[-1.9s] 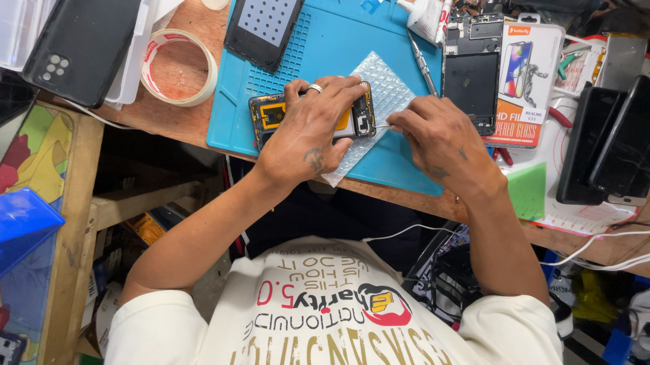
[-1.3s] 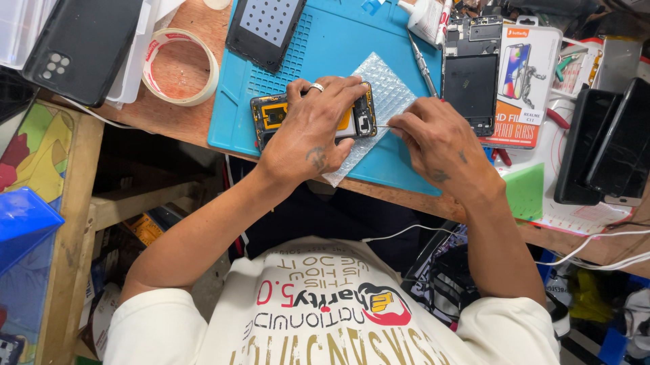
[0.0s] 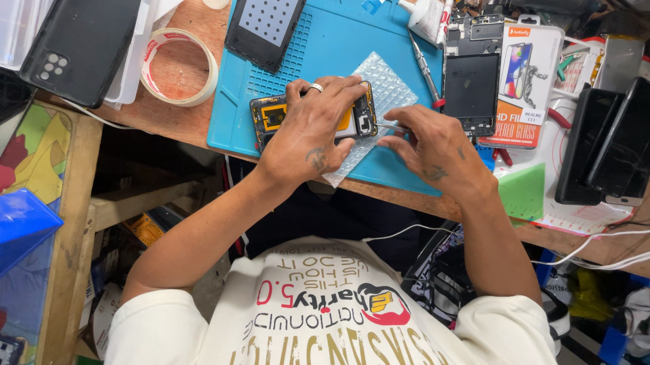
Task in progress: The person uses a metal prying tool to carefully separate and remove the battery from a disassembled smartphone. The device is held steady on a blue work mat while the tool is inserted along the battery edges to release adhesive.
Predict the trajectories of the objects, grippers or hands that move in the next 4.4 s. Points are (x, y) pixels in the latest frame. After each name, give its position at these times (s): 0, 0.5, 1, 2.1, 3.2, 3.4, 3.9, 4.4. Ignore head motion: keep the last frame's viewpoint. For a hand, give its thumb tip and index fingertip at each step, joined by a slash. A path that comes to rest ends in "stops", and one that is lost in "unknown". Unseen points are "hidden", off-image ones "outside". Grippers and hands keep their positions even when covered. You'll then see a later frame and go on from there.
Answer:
disassembled smartphone with orange flex cable: (314, 117) (314, 117) (315, 117) (324, 127) stops
thin metal prying tool: (397, 128) (393, 123) (396, 123) (393, 173) (404, 136) (401, 133) (397, 124) (396, 121)
left hand: (350, 149)/(362, 88) (349, 148)/(362, 89) (348, 148)/(362, 89) (364, 169)/(359, 163) (366, 132)/(339, 76) (372, 143)/(345, 71) (368, 146)/(343, 74) (367, 146)/(345, 77)
right hand: (383, 144)/(388, 121) (389, 130)/(389, 120) (391, 126)/(395, 119) (377, 172)/(377, 163) (392, 134)/(388, 116) (387, 129)/(384, 113) (383, 121)/(377, 104) (383, 117)/(373, 99)

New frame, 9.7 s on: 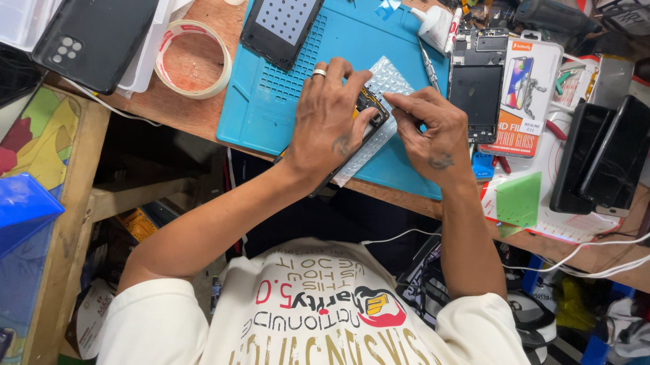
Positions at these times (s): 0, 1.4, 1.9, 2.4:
disassembled smartphone with orange flex cable: (335, 132) (338, 140) (340, 140) (346, 139)
left hand: (377, 112)/(368, 74) (377, 90)/(368, 98) stops
right hand: (395, 113)/(387, 92) (395, 117)/(396, 101) stops

